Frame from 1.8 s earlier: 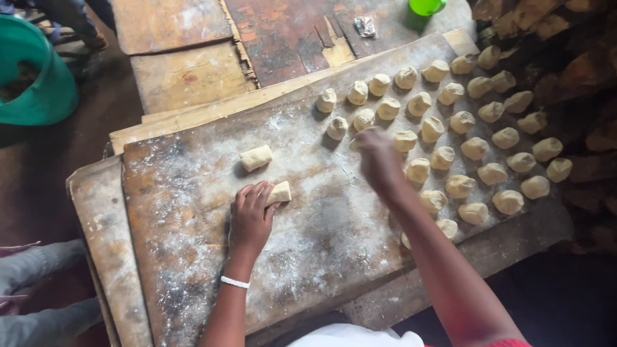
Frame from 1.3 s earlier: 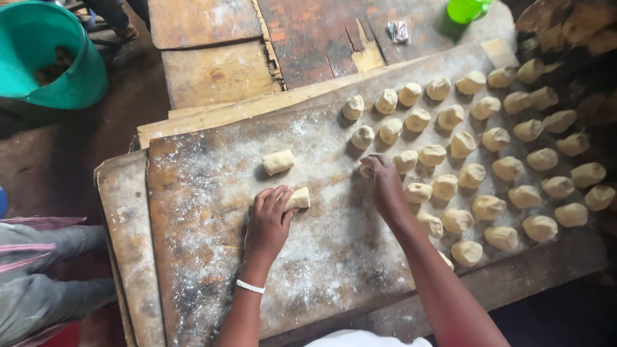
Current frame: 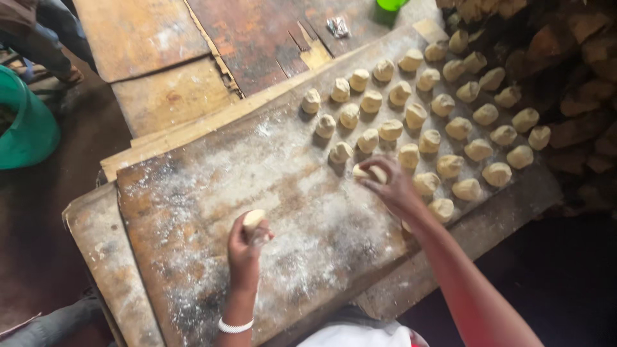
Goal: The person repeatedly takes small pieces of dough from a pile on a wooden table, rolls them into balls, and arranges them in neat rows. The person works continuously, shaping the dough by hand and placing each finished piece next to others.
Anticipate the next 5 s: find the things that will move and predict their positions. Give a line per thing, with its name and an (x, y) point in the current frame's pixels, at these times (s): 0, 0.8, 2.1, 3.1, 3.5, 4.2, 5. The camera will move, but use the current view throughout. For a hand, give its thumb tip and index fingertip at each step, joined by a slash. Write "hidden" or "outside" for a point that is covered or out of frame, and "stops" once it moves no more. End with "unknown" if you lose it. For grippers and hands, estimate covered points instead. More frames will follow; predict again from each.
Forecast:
dough piece: (254, 221) (277, 229) (364, 209) (375, 206) (371, 211) (365, 201) (365, 201)
dough piece: (369, 173) (352, 178) stops
left hand: (264, 225)/(260, 215) (292, 228)/(287, 222) (321, 240)/(320, 226) (375, 217)/(378, 205) (377, 221)/(371, 206) (297, 265)/(293, 251) (232, 276)/(232, 267)
right hand: (357, 181)/(358, 169) (345, 181)/(343, 172) (362, 202)/(361, 201) (384, 218)/(383, 208) (392, 221)/(386, 206) (364, 251)/(356, 247) (293, 261)/(291, 256)

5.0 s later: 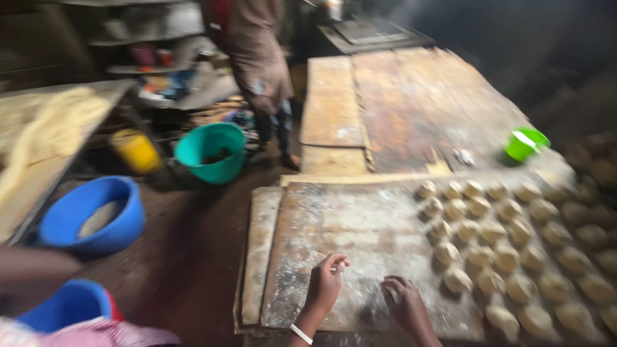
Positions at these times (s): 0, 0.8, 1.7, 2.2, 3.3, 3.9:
dough piece: (457, 280) (457, 280) (464, 296) (471, 293) stops
dough piece: (445, 254) (445, 254) (448, 267) (459, 270) (460, 262) (460, 262)
left hand: (342, 263)/(344, 257) (372, 264)/(375, 259) (466, 295)/(465, 278) (467, 269)/(462, 251) (438, 272)/(439, 263) (446, 272)/(448, 266)
right hand: (383, 290)/(383, 286) (437, 288)/(441, 283) (454, 264)/(445, 257) (471, 259)/(465, 253) (482, 235)/(475, 235) (513, 243)/(498, 238)

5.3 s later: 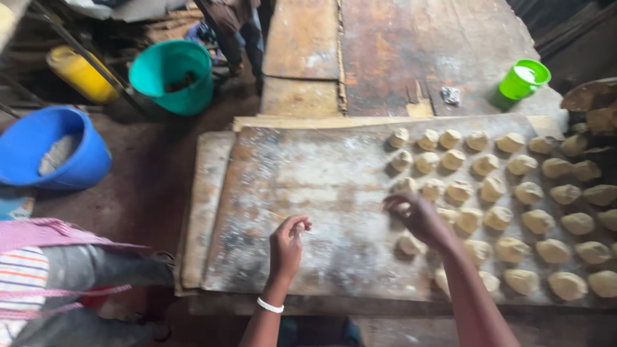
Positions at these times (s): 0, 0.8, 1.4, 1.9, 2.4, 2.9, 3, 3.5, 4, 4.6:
left hand: (303, 225)/(308, 220) (238, 218)/(237, 203) (246, 225)/(245, 210) (200, 207)/(230, 202) (210, 210)/(222, 210) (226, 213)/(234, 210) (234, 213)/(241, 211) (245, 219)/(250, 217) (248, 232)/(257, 233) (256, 176)/(246, 153)
right hand: (388, 211)/(385, 203) (306, 223)/(305, 218) (330, 218)/(328, 219) (360, 209)/(343, 205) (345, 214)/(339, 214) (350, 217)/(346, 218) (349, 214)/(345, 216) (348, 226)/(344, 223) (335, 189)/(331, 185) (264, 184)/(267, 163)

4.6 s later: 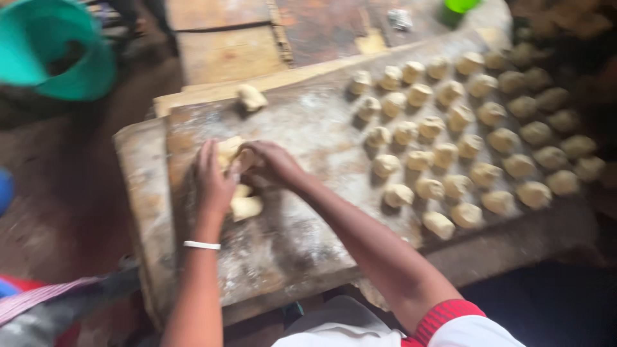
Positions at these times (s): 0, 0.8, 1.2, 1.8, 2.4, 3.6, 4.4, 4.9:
dough piece: (247, 160) (417, 226) (412, 224) (468, 210) (461, 220) (548, 257) stops
dough piece: hidden hidden (281, 216) (568, 222) (560, 223) hidden hidden hidden
left hand: (238, 167)/(218, 144) (235, 164)/(230, 140) (270, 168)/(271, 159) (424, 234)/(437, 223) (430, 237)/(442, 225) (339, 212)/(340, 206) (444, 212)/(441, 209) unknown
right hand: (249, 173)/(245, 149) (404, 231)/(411, 217) (434, 232)/(442, 221) (456, 222)/(454, 206) (442, 226)/(433, 212) (369, 251)/(366, 245) (562, 307)/(554, 299) unknown

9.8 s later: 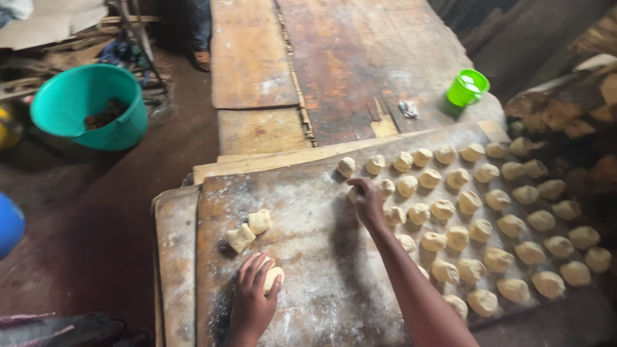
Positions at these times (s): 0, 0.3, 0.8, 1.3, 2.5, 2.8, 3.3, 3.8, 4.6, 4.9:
dough piece: (259, 221) (259, 221) (274, 224) (331, 257) (366, 225) stops
dough piece: (240, 237) (240, 237) (240, 237) (315, 244) (317, 241) (323, 255) (341, 285) (373, 258) (372, 253) (372, 253)
dough piece: (273, 280) (267, 282) (269, 283) hidden (282, 270) (279, 271) (274, 274) (271, 283) (361, 284) (377, 283)
dough piece: hidden hidden hidden (260, 268) (267, 256) (260, 264) (260, 264) (258, 273) (291, 302) (292, 294)
left hand: (280, 276)/(272, 259) (281, 278)/(271, 259) (281, 282)/(266, 257) (303, 266)/(314, 246) (295, 272)/(285, 246) (306, 268)/(295, 248) (333, 276)/(333, 264) (283, 294)/(273, 262) (310, 309)/(300, 278) (304, 302)/(299, 279)
right hand: (355, 188)/(349, 181) (347, 188)/(347, 185) (277, 233)/(275, 214) (332, 265)/(331, 249) (325, 253)/(323, 222) (315, 268)/(317, 242) (345, 291)/(340, 271) (367, 267)/(367, 248) (363, 299)/(363, 276) (385, 293)/(376, 270)

